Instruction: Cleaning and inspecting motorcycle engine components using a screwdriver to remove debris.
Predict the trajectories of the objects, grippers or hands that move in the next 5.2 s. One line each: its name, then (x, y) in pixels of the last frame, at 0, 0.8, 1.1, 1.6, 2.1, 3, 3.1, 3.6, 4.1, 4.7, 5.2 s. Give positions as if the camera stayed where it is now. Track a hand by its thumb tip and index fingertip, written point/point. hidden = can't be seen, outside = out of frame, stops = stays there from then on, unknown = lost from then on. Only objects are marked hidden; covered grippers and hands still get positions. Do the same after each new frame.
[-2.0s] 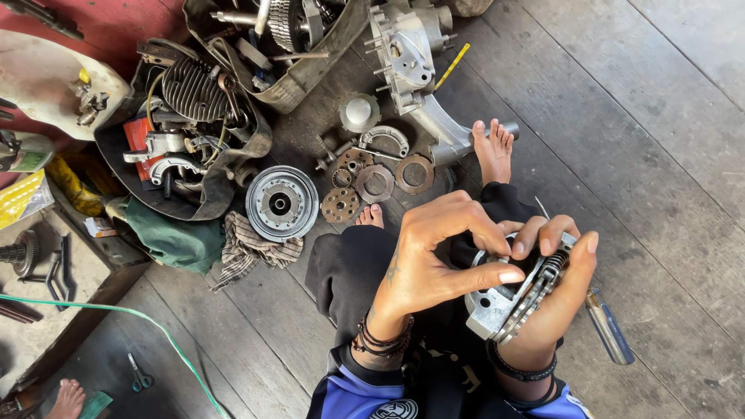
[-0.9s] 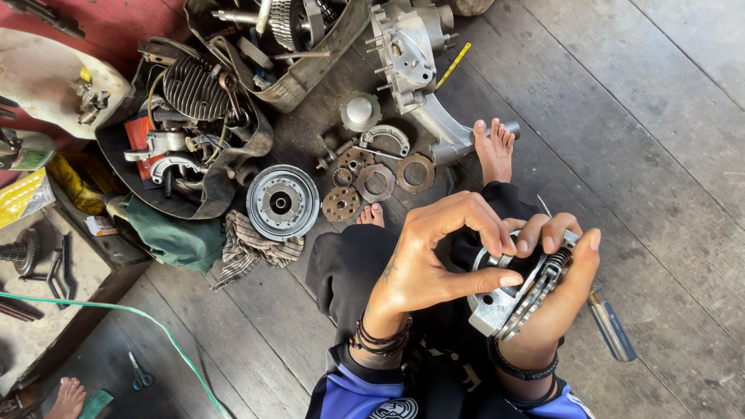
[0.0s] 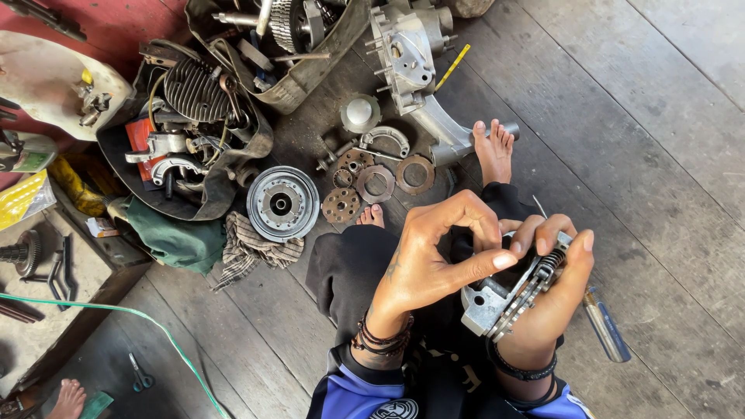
left hand: (510, 259)/(495, 242) (511, 262)/(499, 240) (508, 263)/(503, 243) (507, 274)/(510, 249) (508, 276)/(513, 248) (512, 279)/(511, 258) (512, 279)/(510, 259) (510, 265)/(505, 251) (507, 271)/(505, 253) (504, 276)/(507, 252) (503, 278)/(510, 254)

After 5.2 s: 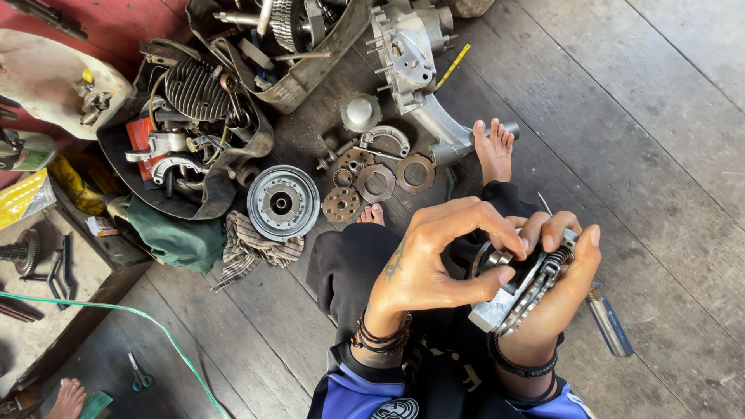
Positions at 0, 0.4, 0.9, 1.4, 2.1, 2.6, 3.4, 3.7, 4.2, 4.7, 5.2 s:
metal gear selector assembly with spring: (524, 284) (521, 277) (531, 269) (532, 269) (524, 276) (521, 278) (518, 283) stops
blue-handled screwdriver: (594, 294) (591, 290) (591, 275) (591, 273) (589, 272) (588, 272) (592, 295) stops
left hand: (505, 277)/(512, 253) (507, 272)/(510, 245) (517, 271)/(507, 247) (518, 274)/(512, 251) (518, 268)/(512, 244) (521, 272)/(514, 244) (517, 257)/(513, 242) (517, 252)/(512, 242) (517, 250)/(507, 234) (518, 261)/(503, 240) (515, 251)/(510, 241)
right hand: (594, 234)/(548, 251) (595, 232)/(547, 245) (594, 221)/(554, 231) (594, 219)/(556, 232) (580, 217)/(546, 237) (580, 219)/(544, 240) (594, 237)/(545, 252) (592, 236)/(543, 251) (591, 234)/(541, 249) (596, 235)/(547, 249) (590, 235)/(543, 251)

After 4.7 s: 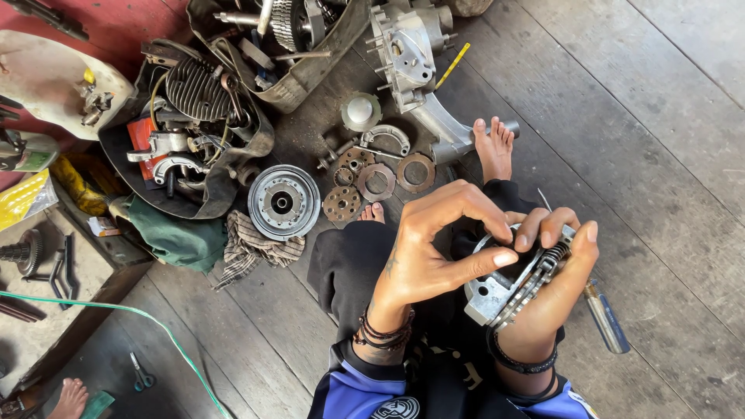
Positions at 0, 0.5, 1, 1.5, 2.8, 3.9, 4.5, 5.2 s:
left hand: (516, 259)/(501, 238) (513, 249)/(508, 239) (513, 244)/(504, 235) (516, 258)/(502, 232) (516, 245)/(509, 232) (514, 273)/(508, 247) (510, 273)/(495, 252) (520, 286)/(506, 251)

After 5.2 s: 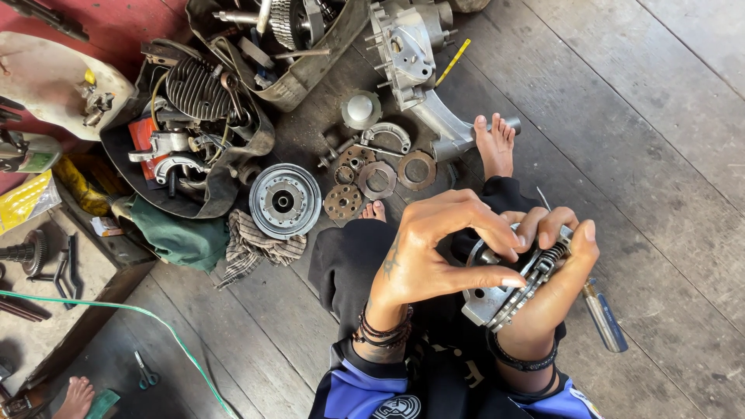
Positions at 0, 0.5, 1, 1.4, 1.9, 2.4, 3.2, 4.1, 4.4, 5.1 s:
metal gear selector assembly with spring: (517, 278) (508, 280) (512, 279) (524, 274) (529, 233) (471, 188) (453, 190) (450, 191) (460, 192) (465, 192)
blue-handled screwdriver: (589, 287) (582, 290) (586, 291) (592, 285) (604, 288) (629, 293) (543, 315) (509, 284) (515, 289) (524, 289)
left hand: (520, 285)/(506, 251) (518, 257)/(508, 238) (522, 269)/(508, 245) (523, 278)/(519, 245) (539, 280)/(535, 184) (405, 175)/(453, 154) (424, 180)/(456, 138) (425, 183)/(448, 145) (435, 183)/(458, 144) (442, 183)/(463, 144)
right hand: (591, 230)/(544, 245) (583, 231)/(534, 249) (590, 231)/(540, 247) (594, 225)/(554, 244) (599, 243)/(600, 225) (676, 278)/(626, 243) (520, 289)/(521, 276) (476, 249)/(490, 246) (480, 253)/(493, 251) (485, 256)/(493, 252)

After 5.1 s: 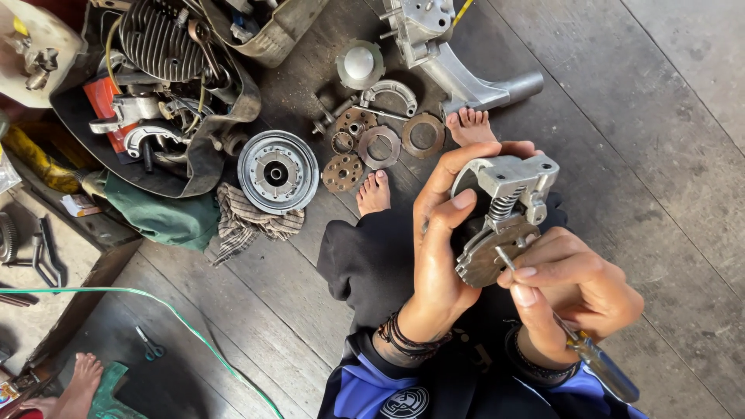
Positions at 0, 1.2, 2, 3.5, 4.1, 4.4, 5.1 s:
right hand: (517, 282)/(528, 279) (533, 279)/(550, 264) (519, 282)/(533, 278) stops

